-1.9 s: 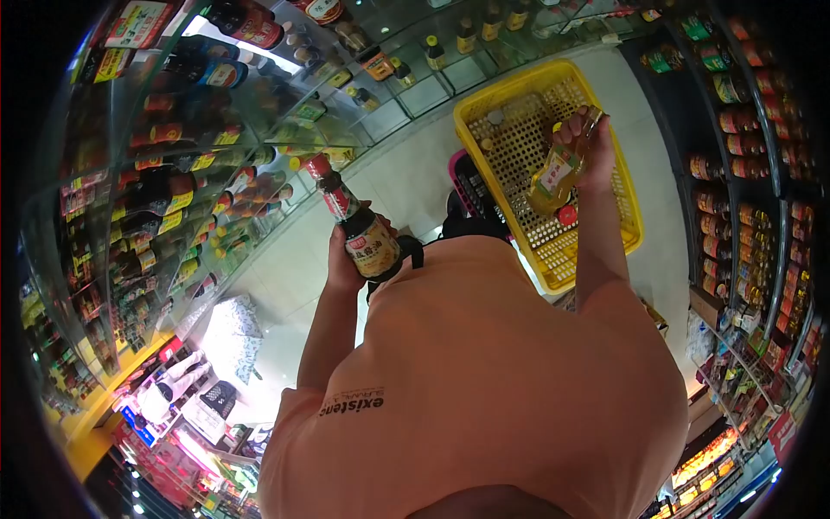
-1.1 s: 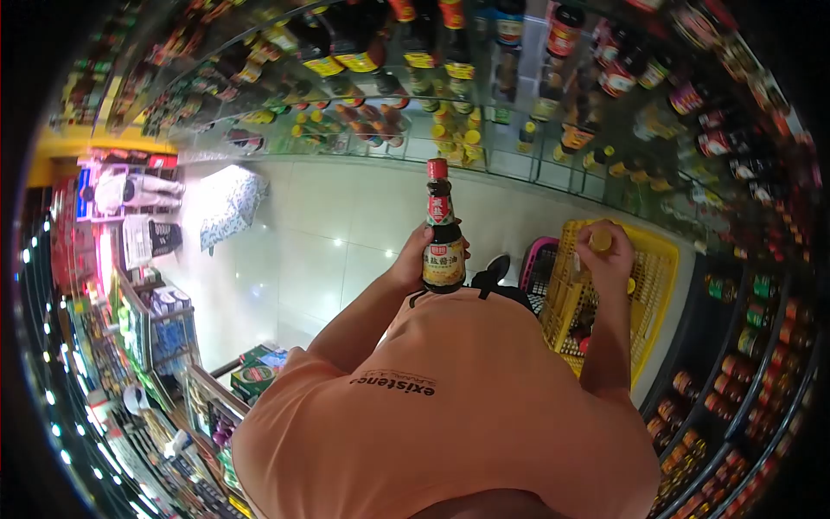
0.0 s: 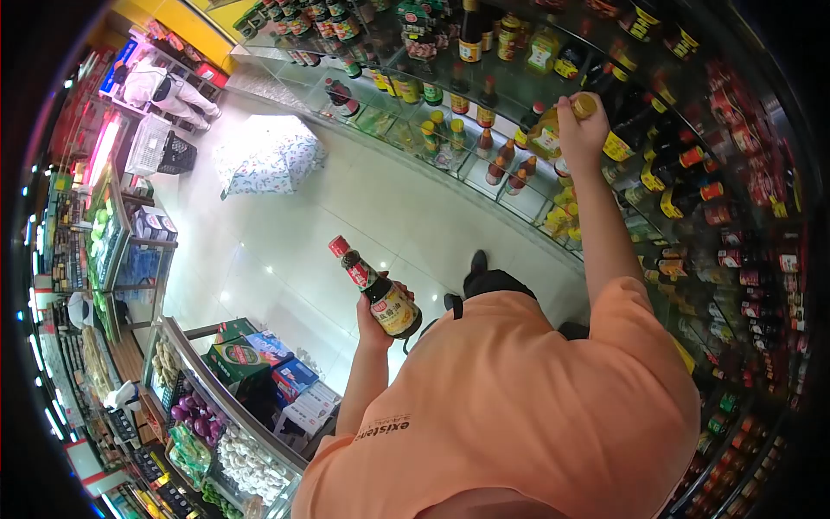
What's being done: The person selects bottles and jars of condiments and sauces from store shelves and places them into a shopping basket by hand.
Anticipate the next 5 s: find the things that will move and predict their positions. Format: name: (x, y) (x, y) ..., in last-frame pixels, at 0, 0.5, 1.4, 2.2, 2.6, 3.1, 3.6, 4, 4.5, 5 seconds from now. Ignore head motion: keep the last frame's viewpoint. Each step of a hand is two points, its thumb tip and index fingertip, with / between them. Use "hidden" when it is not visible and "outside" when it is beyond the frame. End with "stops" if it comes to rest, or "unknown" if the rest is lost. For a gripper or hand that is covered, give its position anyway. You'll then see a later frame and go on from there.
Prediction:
dark soy sauce bottle with red cap: (381, 295) (353, 227) (349, 142) (295, 125) (258, 130) (235, 117) (243, 70) (233, 44) (243, 20) (254, 20)
yellow oil bottle with gold cap: (552, 131) (529, 69) (542, 69) (528, 54) (539, 57) stops
left hand: (360, 291)/(386, 272) (333, 225)/(357, 209) (328, 136)/(357, 128) (277, 119)/(306, 113) (243, 128)/(270, 120) (221, 114)/(241, 105) (238, 69)/(240, 68) (227, 40)/(230, 45) (243, 16)/(243, 16) (254, 16)/(255, 15)
right hand: (560, 98)/(569, 101) (529, 28)/(536, 22) (538, 33)/(544, 29) (514, 15)/(522, 12) (398, 74)/(403, 69) (236, 127)/(247, 112) (248, 83)/(249, 58) (270, 48)/(271, 35) (286, 59)/(291, 48) (287, 60)/(293, 50)

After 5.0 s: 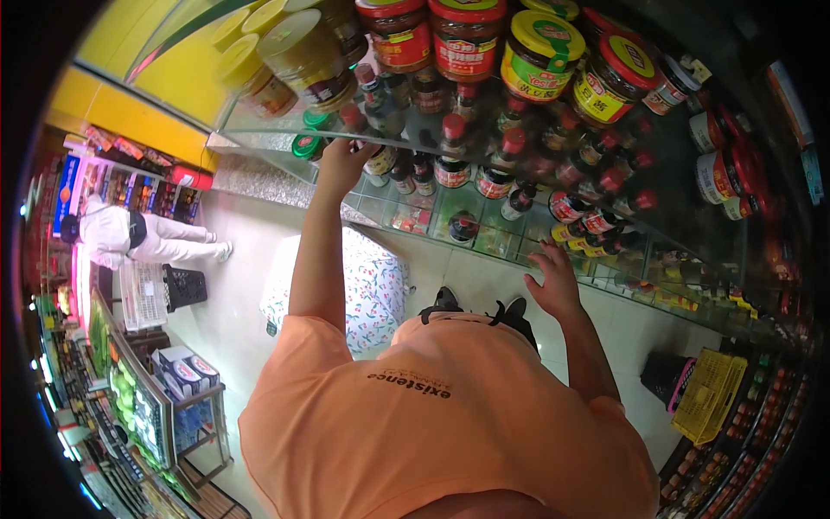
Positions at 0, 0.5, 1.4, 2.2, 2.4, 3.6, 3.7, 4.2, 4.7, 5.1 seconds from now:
left hand: (374, 145)/(366, 138) (378, 155)/(364, 149) (562, 312)/(557, 313) (655, 341)/(650, 339) (676, 345)/(672, 343) (689, 361)/(684, 360) (695, 358)/(690, 357) (684, 381)/(679, 380) (674, 420)/(668, 418) (680, 420)/(674, 420)
right hand: (530, 277)/(535, 257) (541, 283)/(546, 264) (595, 423)/(593, 420) (635, 442)/(629, 442) (645, 443)/(640, 443) (708, 423)/(705, 423) (716, 421)/(714, 422) (715, 412)/(716, 411) (712, 406)/(714, 401) (712, 404)/(715, 400)

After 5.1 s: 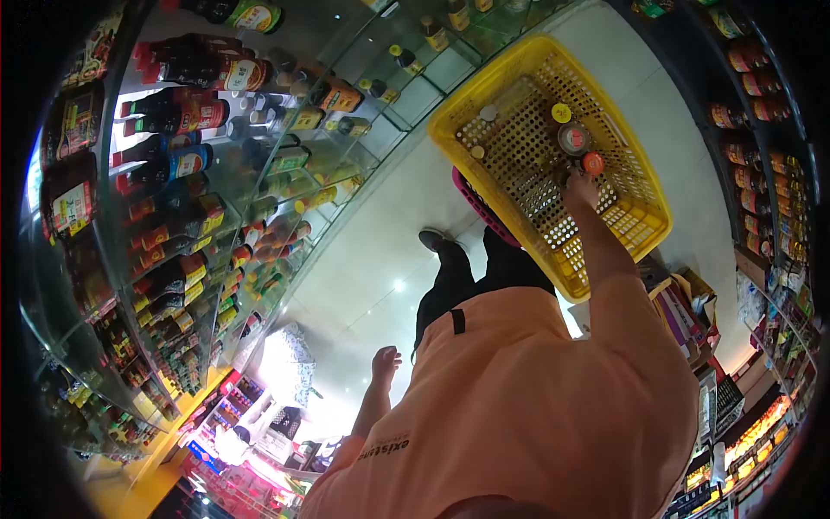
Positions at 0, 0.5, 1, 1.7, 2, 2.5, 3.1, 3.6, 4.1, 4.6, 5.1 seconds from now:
sauce jar with purple label and dark lid: (568, 175) (511, 211) (419, 283) (399, 339) (407, 352) (446, 395) (448, 412) (418, 405) (364, 415) (325, 428) (287, 414)
dark bottle with gold cap and orange label: (481, 156) (481, 156) (481, 156) (474, 153) (512, 172) (578, 323) (584, 390) (489, 358) (308, 397) (233, 397) (190, 368)
left hand: (393, 348)/(395, 347) (429, 261)/(414, 226) (414, 329)/(433, 292) (404, 369)/(417, 343) (415, 385)/(428, 363) (453, 432)/(463, 411) (456, 450)/(463, 424) (427, 444)/(430, 414) (369, 443)/(368, 424) (326, 447)/(327, 432) (284, 429)/(285, 416)
right hand: (567, 193)/(573, 174) (554, 222)/(531, 205) (476, 167)/(452, 131) (478, 160)/(478, 144) (530, 163)/(533, 151) (626, 313)/(626, 288) (598, 381)/(612, 359) (465, 349)/(477, 339) (282, 404)/(279, 399) (216, 410)/(214, 406) (178, 385)/(175, 379)

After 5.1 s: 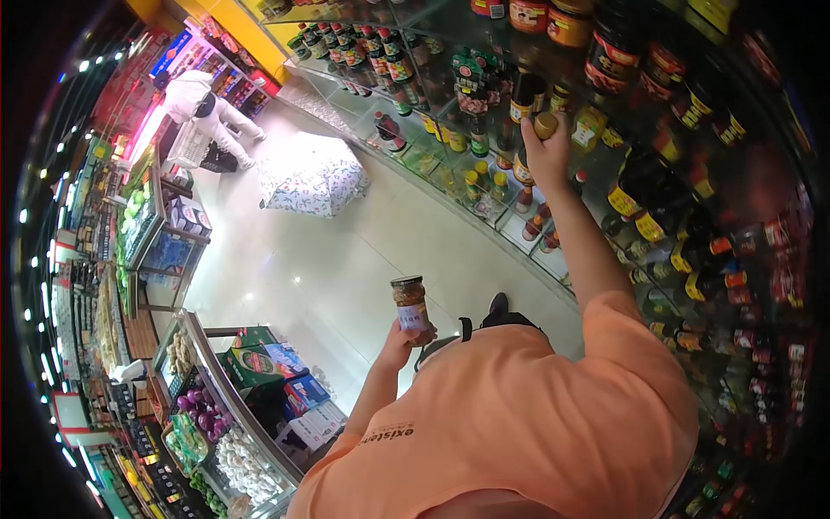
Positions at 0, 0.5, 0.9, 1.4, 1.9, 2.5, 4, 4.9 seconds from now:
sauce jar with purple label and dark lid: (411, 309) (407, 246) (390, 200) (390, 168) (456, 204) (536, 449) outside outside
dark bottle with gold cap and orange label: (532, 151) (512, 110) (511, 104) (517, 107) (517, 107) (517, 107) hidden hidden
left hand: (416, 332)/(426, 320) (410, 271)/(422, 262) (388, 225)/(403, 221) (380, 195)/(398, 193) (433, 223)/(460, 223) (505, 441)/(528, 434) outside outside
right hand: (525, 119)/(541, 122) (495, 79)/(510, 79) (498, 71)/(511, 69) (505, 113)/(523, 111) (471, 228)/(481, 221) (525, 453)/(541, 442) outside outside

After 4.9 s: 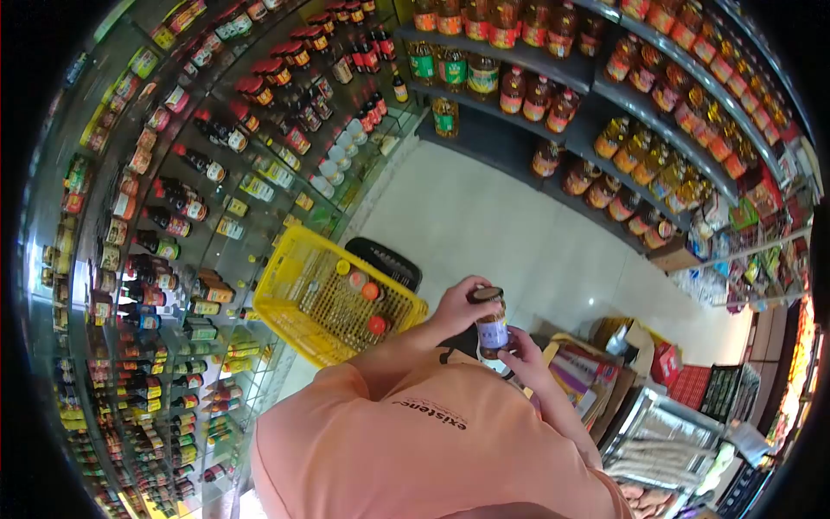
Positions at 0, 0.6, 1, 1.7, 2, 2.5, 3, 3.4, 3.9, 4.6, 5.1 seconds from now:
sauce jar with purple label and dark lid: (490, 323) (504, 186) (505, 124) (407, 48) outside outside stops
left hand: (496, 304)/(492, 287) (511, 162)/(500, 152) (511, 105)/(493, 102) (393, 59)/(376, 55) (364, 131)/(362, 136) (415, 203)/(413, 206) (410, 165)/(409, 171) (417, 169)/(420, 173) (362, 184)/(367, 189) (364, 309)/(353, 329) (368, 316)/(368, 335)
right hand: (498, 355)/(505, 328) (520, 195)/(518, 183) (523, 124)/(513, 102) (404, 39)/(404, 26) outside outside outside outside (286, 2)/outside (255, 51)/(254, 39) (257, 49)/(257, 38)

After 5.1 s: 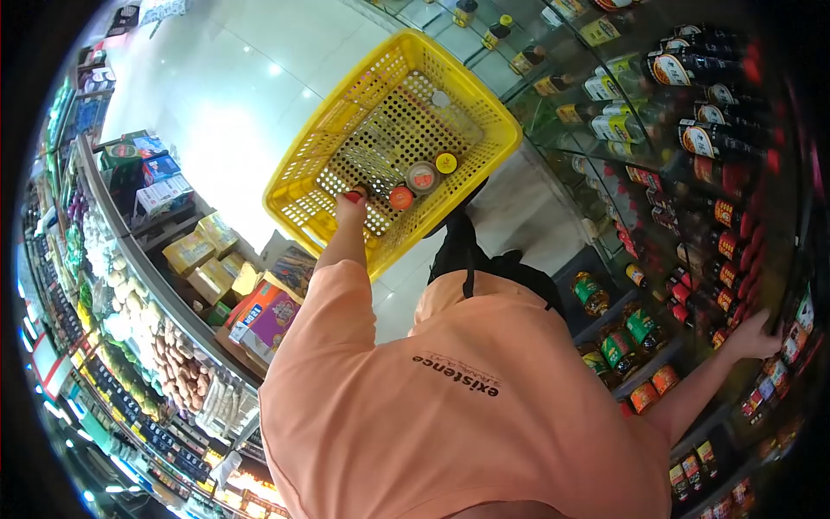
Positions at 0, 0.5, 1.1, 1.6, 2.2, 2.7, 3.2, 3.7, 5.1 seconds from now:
chili sauce jar with red lid and red label: (357, 196) (377, 177) (613, 327) (663, 378) (714, 363) (731, 330) (730, 323) hidden hidden
sauce jar with orange lid and white label: (402, 199) (402, 199) (402, 199) (402, 199) (402, 199) (402, 199) (402, 199) (402, 199) (373, 190)
left hand: (366, 200)/(344, 193) (357, 199)/(347, 182) (607, 336)/(629, 283) (686, 378)/(697, 350) (673, 358)/(685, 343) (536, 303)/(532, 295) (509, 293)/(505, 285) (458, 230)/(449, 230) (361, 196)/(354, 188)
right hand: (771, 307)/(779, 320) (771, 303)/(780, 320) (746, 346)/(759, 348) (670, 392)/(675, 359) (709, 370)/(720, 363) (728, 330)/(735, 335) (727, 322)/(734, 327) (699, 300)/(712, 297) (667, 253)/(695, 241)

